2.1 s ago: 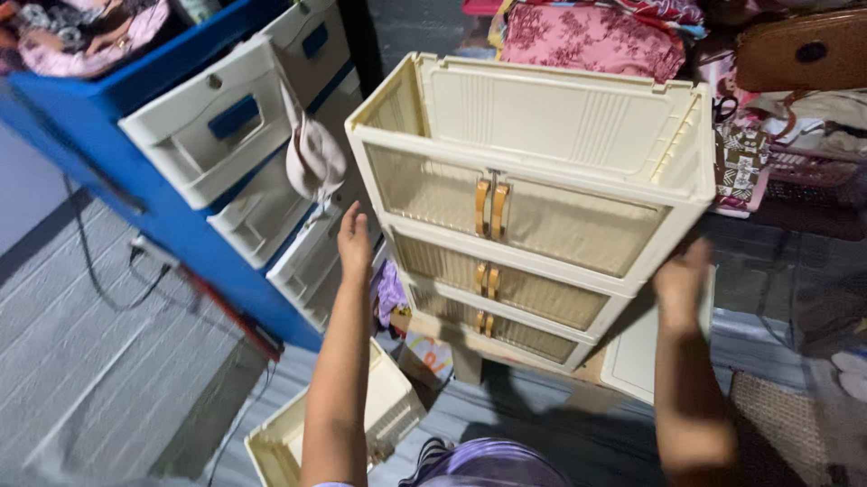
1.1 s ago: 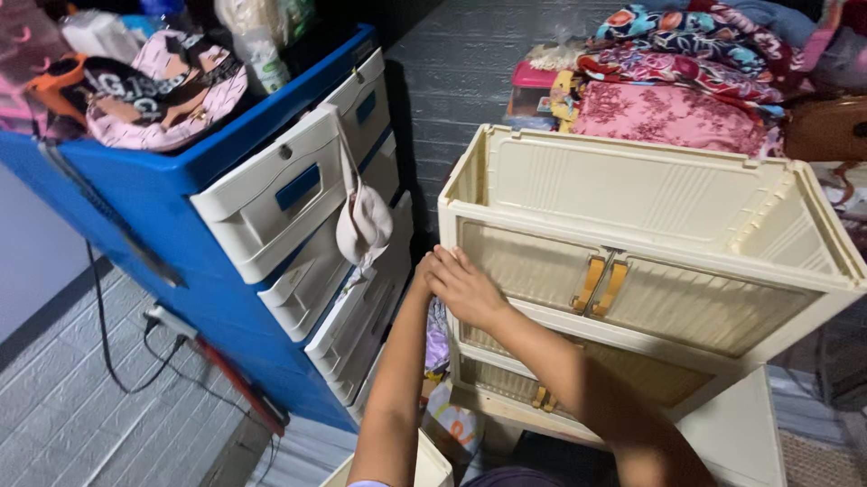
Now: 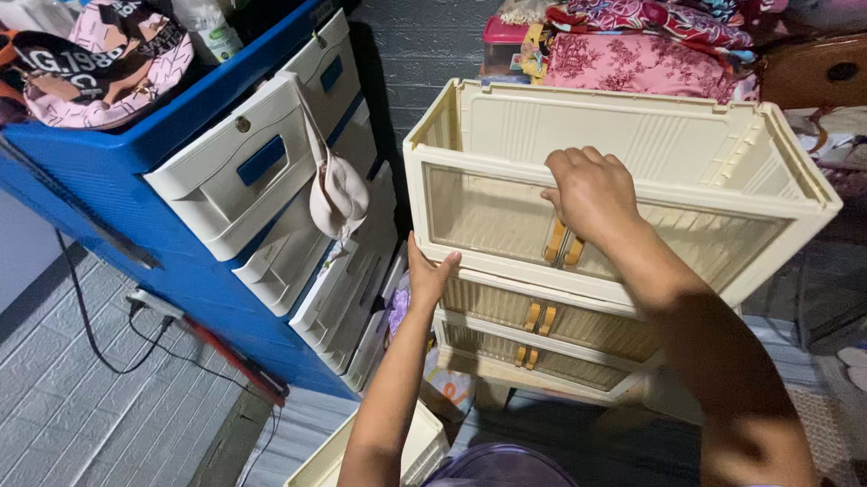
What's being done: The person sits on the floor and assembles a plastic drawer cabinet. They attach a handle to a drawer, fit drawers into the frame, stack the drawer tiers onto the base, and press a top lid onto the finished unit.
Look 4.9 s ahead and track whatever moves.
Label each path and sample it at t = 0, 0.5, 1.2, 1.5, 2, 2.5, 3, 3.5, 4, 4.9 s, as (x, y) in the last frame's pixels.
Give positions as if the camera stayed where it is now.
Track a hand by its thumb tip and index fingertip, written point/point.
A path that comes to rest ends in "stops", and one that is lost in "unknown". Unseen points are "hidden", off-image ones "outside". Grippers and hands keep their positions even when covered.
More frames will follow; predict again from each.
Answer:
cream plastic cabinet tier with gold handles: (603, 196) (604, 189) (527, 175) (419, 258) (340, 381) (340, 415) (354, 430) (359, 435) (359, 474) outside
left hand: (458, 255)/(412, 229) (454, 253)/(417, 228) (390, 286)/(336, 277) (335, 399)/(275, 416) outside outside outside outside outside (431, 443)/(418, 444)
right hand: (545, 196)/(556, 173) (530, 217)/(540, 200) (466, 253)/(470, 238) (390, 366)/(390, 366) outside outside outside/(358, 486) outside/(355, 479) (402, 455)/(399, 452) (443, 412)/(437, 399)

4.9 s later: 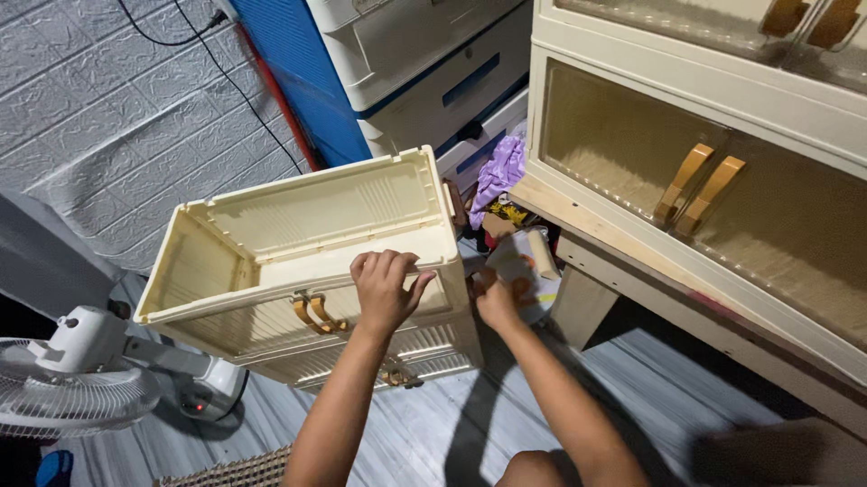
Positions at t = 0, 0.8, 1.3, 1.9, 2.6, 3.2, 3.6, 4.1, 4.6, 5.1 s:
left hand: (433, 272)/(414, 260) (431, 269)/(411, 258) (466, 353)/(459, 320) (419, 346)/(393, 319) (220, 329)/(158, 328) (206, 312)/(190, 301) (262, 331)/(271, 312) (299, 312)/(322, 310) (289, 311)/(303, 298) (219, 326)/(246, 288)
right hand: (479, 285)/(479, 267) (465, 277)/(469, 267) (461, 277)/(461, 268) (457, 270)/(455, 247) (256, 317)/(241, 290) (224, 283)/(215, 276) (222, 327)/(217, 319) (239, 322)/(228, 315) (232, 328)/(220, 321) (213, 332)/(182, 320)

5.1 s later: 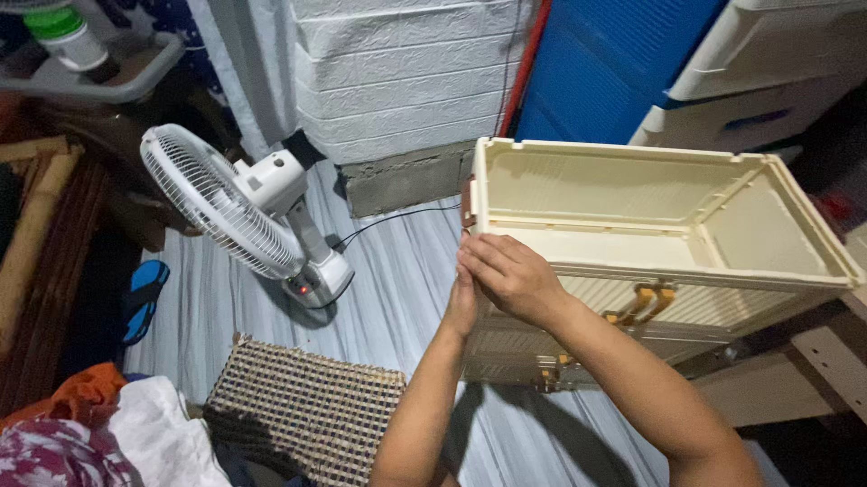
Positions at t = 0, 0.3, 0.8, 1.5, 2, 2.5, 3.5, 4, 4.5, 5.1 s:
left hand: (459, 266)/(469, 236) (461, 256)/(458, 201) (463, 232)/(439, 204) (581, 219)/(541, 160) outside unknown
right hand: (476, 275)/(462, 251) (507, 283)/(497, 252) (592, 278)/(614, 251) (739, 234)/(786, 202) outside unknown

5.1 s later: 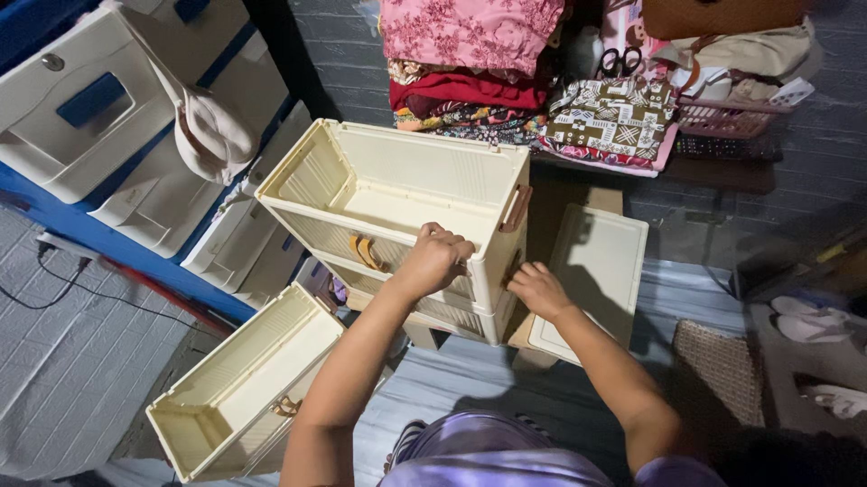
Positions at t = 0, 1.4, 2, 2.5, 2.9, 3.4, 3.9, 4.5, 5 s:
cream plastic cabinet tier with gold handles: (397, 203) (397, 203) (397, 203) (397, 203) (397, 203) (448, 205) (480, 199) (396, 206) (249, 261)
left hand: (464, 273)/(468, 256) (418, 245)/(420, 236) (298, 215)/(298, 216) (348, 222)/(352, 214) (352, 204)/(360, 200) (353, 200)/(353, 200) (349, 196)/(368, 206) (286, 284)/(302, 277) (175, 381)/(194, 369)
right hand: (520, 291)/(512, 289) (408, 246)/(405, 235) (321, 223)/(318, 192) (328, 220)/(329, 211) (335, 219)/(336, 202) (340, 212)/(340, 198) (339, 201)/(340, 194) (261, 283)/(258, 279) (135, 386)/(134, 384)

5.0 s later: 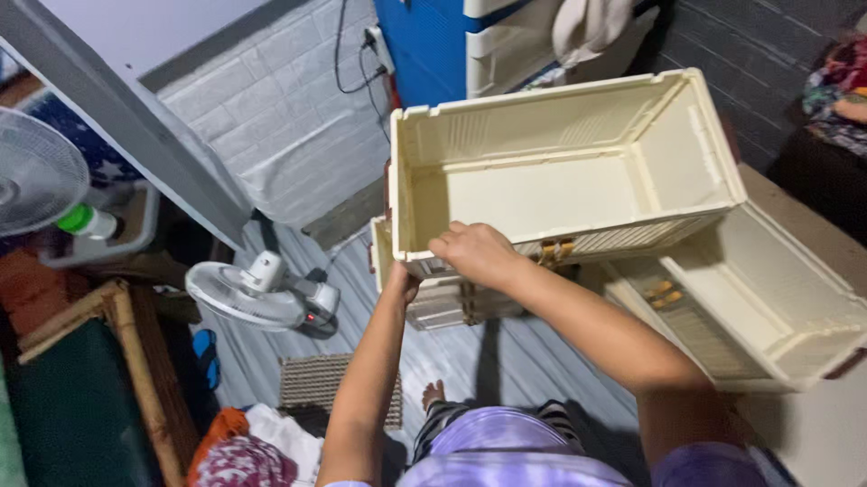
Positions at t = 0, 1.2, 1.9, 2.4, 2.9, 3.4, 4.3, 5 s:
cream plastic cabinet tier with gold handles: (555, 183) (457, 222) (458, 211) (464, 216) (454, 216) (432, 217) stops
left hand: (408, 242)/(422, 239) (363, 277)/(360, 250) (362, 265)/(357, 243) (365, 270)/(357, 251) (358, 263)/(354, 258) (305, 259)/(331, 250) (329, 259)/(353, 265) (354, 245)/(368, 243)
right hand: (448, 255)/(449, 254) (420, 251)/(422, 231) (566, 236)/(574, 221) (558, 234)/(570, 217) (536, 229)/(544, 202) (403, 259)/(404, 243) (342, 282)/(325, 265) (339, 284)/(328, 269)

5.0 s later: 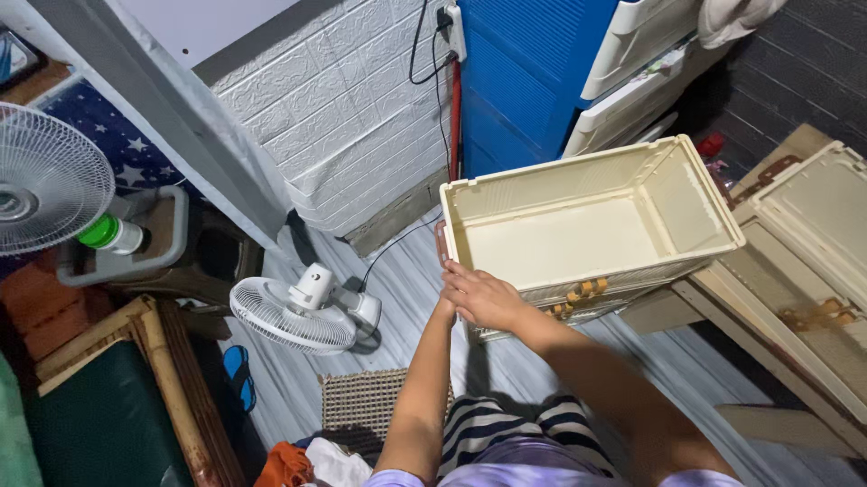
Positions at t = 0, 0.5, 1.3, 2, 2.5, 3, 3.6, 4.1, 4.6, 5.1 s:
cream plastic cabinet tier with gold handles: (576, 300) (576, 300) (576, 300) (576, 300) (576, 300) (576, 300) (562, 330) (586, 301) (628, 313) (602, 322)
cream plastic cabinet tier with gold handles: (583, 227) (583, 227) (583, 227) (583, 227) (583, 227) (583, 227) (548, 260) (578, 227) (604, 210) (592, 226)
cream plastic cabinet base section: (558, 317) (558, 317) (558, 317) (558, 317) (558, 317) (558, 317) (549, 341) (624, 331) (649, 342) (629, 348)
left hand: (452, 260)/(458, 255) (547, 249)/(527, 217) (695, 268)/(685, 238) (657, 297)/(657, 266) (669, 305)/(668, 276) (665, 309)/(667, 282) (639, 320)/(638, 286) (630, 329)/(648, 295) (625, 330)/(627, 304) (636, 371)/(640, 356)
right hand: (461, 311)/(446, 294) (605, 281)/(609, 259) (695, 305)/(697, 273) (658, 328)/(662, 300) (622, 322)/(625, 298) (624, 318)/(632, 297) (654, 313)/(641, 282) (654, 313)/(659, 289) (664, 303)/(658, 285) (670, 326)/(677, 317)

